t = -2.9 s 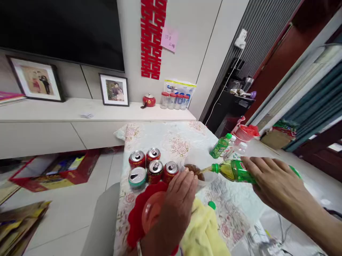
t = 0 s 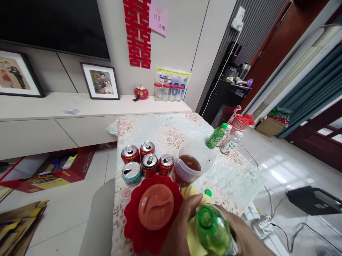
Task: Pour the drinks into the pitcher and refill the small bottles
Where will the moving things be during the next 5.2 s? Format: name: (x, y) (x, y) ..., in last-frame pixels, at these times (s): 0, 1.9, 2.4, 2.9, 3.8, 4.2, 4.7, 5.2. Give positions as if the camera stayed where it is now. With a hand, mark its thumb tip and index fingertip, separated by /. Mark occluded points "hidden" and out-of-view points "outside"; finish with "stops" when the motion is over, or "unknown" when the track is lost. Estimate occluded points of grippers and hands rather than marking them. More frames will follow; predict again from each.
green plastic tea bottle: (212, 229) (234, 179) (228, 160) stops
left hand: (213, 253)/(198, 198) (191, 228)/(191, 201) unknown
right hand: outside/(200, 210) (228, 185)/(228, 175) (228, 159)/(227, 158) (225, 166)/(226, 164) (191, 215)/(200, 190) (198, 215)/(206, 190) (197, 213)/(204, 187) (200, 212)/(206, 187)

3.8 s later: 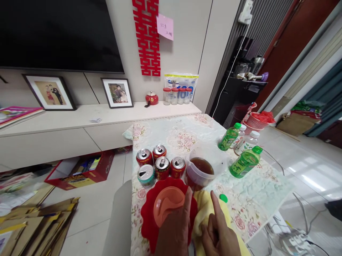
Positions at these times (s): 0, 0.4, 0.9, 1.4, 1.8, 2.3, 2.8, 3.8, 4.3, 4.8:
green plastic tea bottle: (245, 162) (245, 162) (245, 162) (245, 162) (245, 162) (245, 162) (245, 162) (245, 161) (246, 164) (255, 235)
left hand: (187, 222)/(187, 192) (177, 218)/(186, 194) (176, 215)/(179, 191) (174, 214)/(180, 192) (174, 212)/(181, 190) (190, 218)/(196, 203) (186, 215)/(193, 205) unknown
right hand: (205, 219)/(214, 194) (213, 220)/(220, 194) (212, 218)/(218, 191) (215, 217)/(220, 191) (213, 219)/(220, 192) (247, 184)/(251, 184) (241, 160)/(266, 155) (254, 145)/(257, 142) (249, 148)/(251, 151) (281, 224)/(262, 203)

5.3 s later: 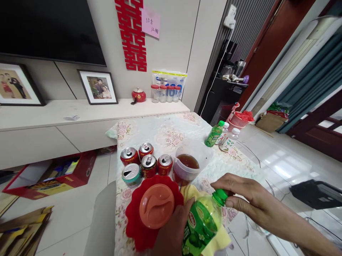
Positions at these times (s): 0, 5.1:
green plastic tea bottle: (202, 224) (160, 144)
left hand: (198, 250)/(192, 199) (206, 190)/(210, 174)

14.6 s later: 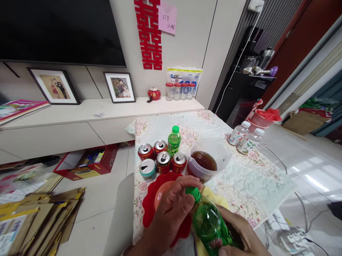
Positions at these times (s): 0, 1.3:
left hand: (193, 195)/(199, 188) (198, 189)/(200, 188)
right hand: (215, 250)/(203, 205) (212, 247)/(198, 199)

